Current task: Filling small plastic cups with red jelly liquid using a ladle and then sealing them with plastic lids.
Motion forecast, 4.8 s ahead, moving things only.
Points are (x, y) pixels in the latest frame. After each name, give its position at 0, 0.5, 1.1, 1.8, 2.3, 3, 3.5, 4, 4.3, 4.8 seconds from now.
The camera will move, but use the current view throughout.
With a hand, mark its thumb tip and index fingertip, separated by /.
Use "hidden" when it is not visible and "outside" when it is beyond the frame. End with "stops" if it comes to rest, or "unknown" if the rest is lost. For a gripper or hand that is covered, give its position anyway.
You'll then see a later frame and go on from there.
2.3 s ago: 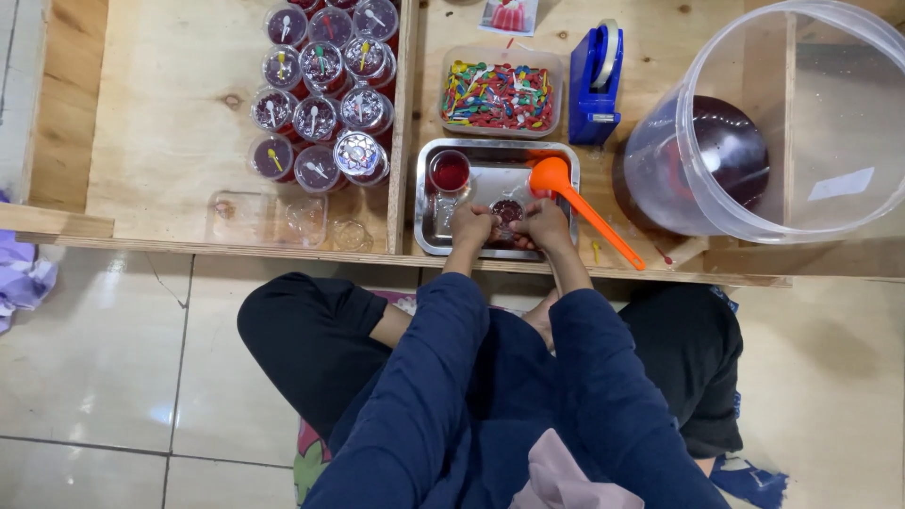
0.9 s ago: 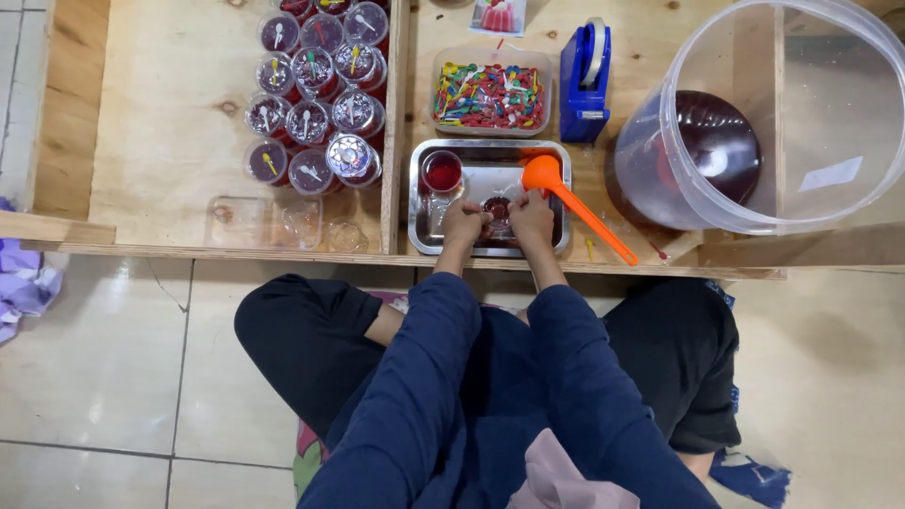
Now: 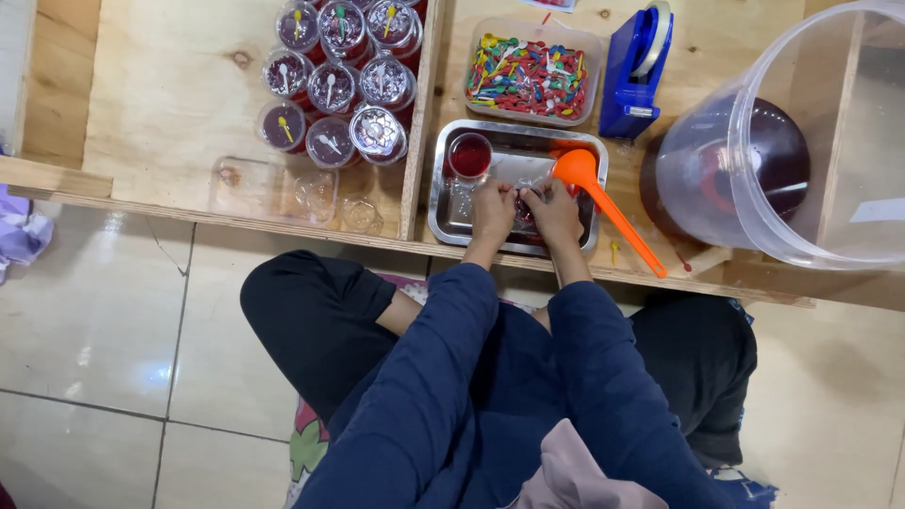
left hand: (514, 193)/(511, 192) (511, 203)/(505, 198) (504, 209)/(502, 204) (513, 203)/(510, 203) (517, 203)/(510, 202) (519, 199)/(512, 191) (519, 203)/(514, 193) (514, 202)/(511, 196) stops
right hand: (521, 191)/(537, 193) (523, 188)/(538, 188) (516, 214)/(537, 200) (525, 206)/(541, 193) (525, 204)/(537, 191) (529, 201)/(546, 186) (533, 209)/(525, 195) (541, 225)/(517, 200) (536, 238)/(522, 222) (541, 220)/(524, 193)

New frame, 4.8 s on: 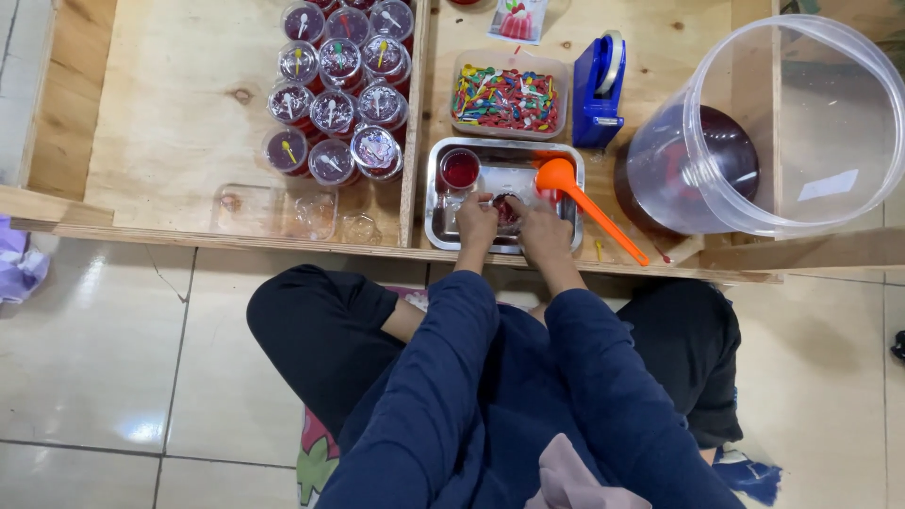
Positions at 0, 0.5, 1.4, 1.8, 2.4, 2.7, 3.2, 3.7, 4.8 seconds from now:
small cup of red jelly with clear lid: (505, 211) (508, 210) (522, 207) (520, 207) (518, 205) (515, 210) (513, 215) (516, 217) (520, 221)
left hand: (494, 210)/(494, 199) (496, 211)/(496, 207) (523, 223)/(521, 205) (517, 229)/(514, 206) (529, 223)/(526, 215) (523, 220)/(521, 218) (499, 212)/(495, 205) (504, 215)/(500, 210) (510, 221)/(511, 210)
right hand: (524, 224)/(507, 200) (510, 221)/(513, 206) (538, 218)/(526, 202) (533, 218)/(522, 209) (543, 214)/(536, 204) (537, 219)/(533, 218) (535, 220)/(533, 222) (536, 220)/(538, 209) (523, 208)/(526, 201)

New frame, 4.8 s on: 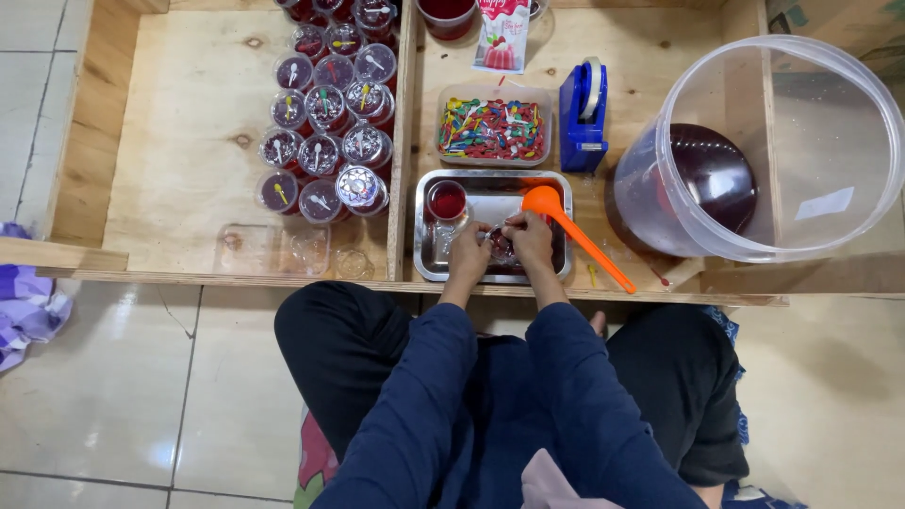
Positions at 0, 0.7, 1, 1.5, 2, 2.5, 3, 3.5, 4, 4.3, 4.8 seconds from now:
left hand: (490, 242)/(491, 231) (488, 241)/(486, 233) (487, 243)/(485, 235) (487, 240)/(484, 234) (486, 240)/(483, 234) (484, 239)/(480, 233) (484, 234)/(483, 221) (502, 233)/(503, 223) (491, 154)/(481, 146) (475, 157)/(471, 154) (480, 161)/(471, 151)
right hand: (504, 228)/(507, 221) (494, 231)/(503, 225) (496, 233)/(505, 229) (492, 246)/(506, 230) (494, 248)/(503, 229) (493, 250)/(504, 221) (501, 234)/(506, 220) (517, 229)/(509, 216) (514, 145)/(495, 138) (493, 147)/(479, 137) (490, 150)/(483, 129)

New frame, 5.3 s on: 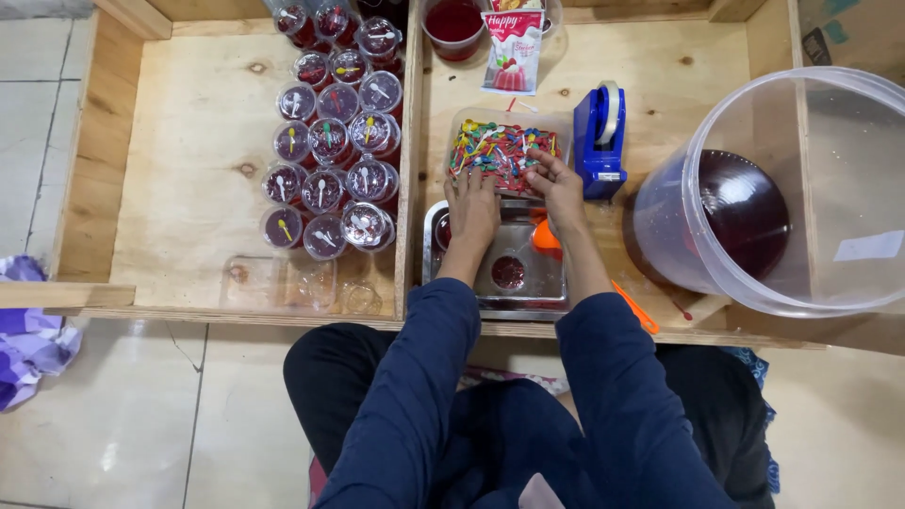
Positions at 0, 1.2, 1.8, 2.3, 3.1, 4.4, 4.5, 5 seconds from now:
strip of clear tape: hidden hidden hidden hidden hidden (570, 219) (546, 245) (515, 264)
left hand: (498, 199)/(492, 180) (515, 296)/(510, 282) (513, 294)/(508, 277) (525, 274)/(525, 255) (581, 178)/(593, 166) (504, 253)/(515, 238) (492, 270)/(498, 256) (500, 285)/(496, 270)
right hand: (527, 176)/(531, 151) (509, 267)/(504, 242) (515, 262)/(513, 240) (580, 229)/(581, 213) (606, 157)/(607, 159) (571, 218)/(571, 220) (547, 241)/(548, 240) (520, 274)/(524, 252)

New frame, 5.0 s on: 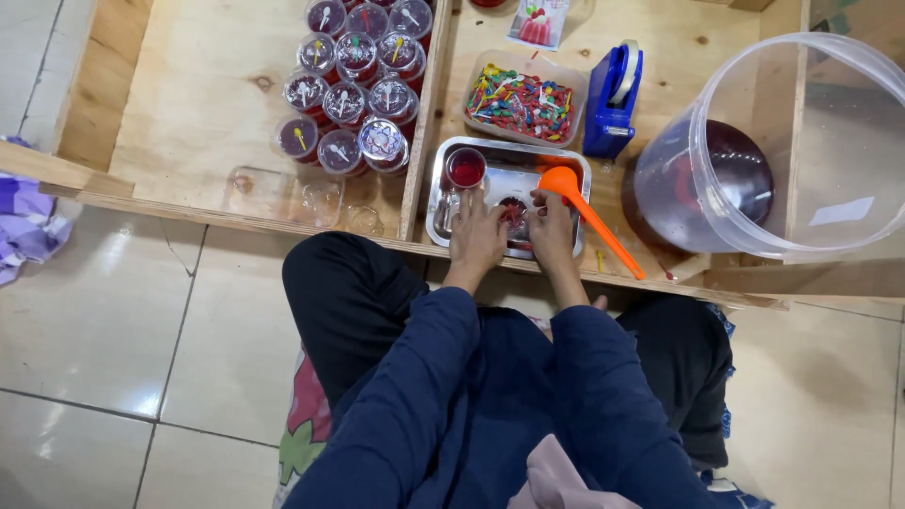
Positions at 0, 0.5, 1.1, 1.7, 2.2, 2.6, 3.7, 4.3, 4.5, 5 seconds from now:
left hand: (505, 224)/(503, 210) (506, 228)/(506, 209) (505, 231)/(509, 212) (503, 216)/(509, 205) (515, 205)/(517, 196) (518, 211)/(515, 206) (515, 207)/(511, 209) (514, 206)/(508, 211) (515, 209)/(506, 214) (513, 209)/(496, 204)
right hand: (526, 216)/(532, 194) (515, 223)/(541, 178) (512, 222)/(539, 179) (539, 214)/(536, 199) (530, 221)/(526, 210) (523, 219)/(525, 211) (523, 212)/(528, 212) (524, 215)/(528, 216) (522, 214)/(529, 215) (523, 214)/(537, 205)

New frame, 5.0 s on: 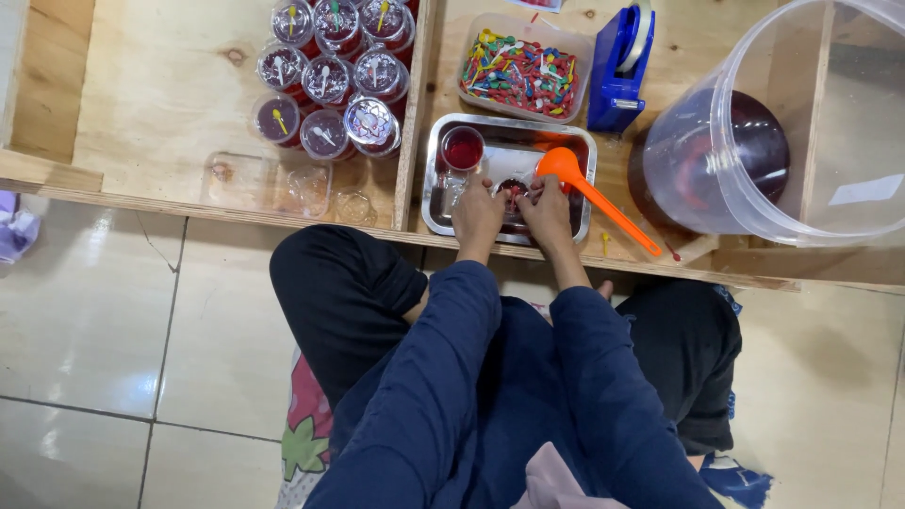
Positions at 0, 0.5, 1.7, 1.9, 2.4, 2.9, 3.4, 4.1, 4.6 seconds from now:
small cup of red jelly with clear lid: (511, 197) (511, 196) (511, 195) (510, 195) (459, 154) (312, 135) (299, 110) outside outside
tiny red plastic spoon: (511, 195) (511, 194) (511, 194) (510, 193) (458, 150) (311, 134) (298, 108) outside outside
left hand: (508, 193)/(490, 188) (507, 189)/(495, 193) (501, 198)/(495, 191) (501, 200)/(495, 193) (444, 163)/(438, 156) (299, 144)/(293, 137) (282, 123)/(279, 119) outside outside
right hand: (518, 198)/(533, 188) (516, 195)/(527, 188) (533, 198)/(534, 183) (531, 197)/(538, 180) (487, 154)/(487, 134) (345, 140)/(323, 116) (347, 120)/(312, 106) outside outside

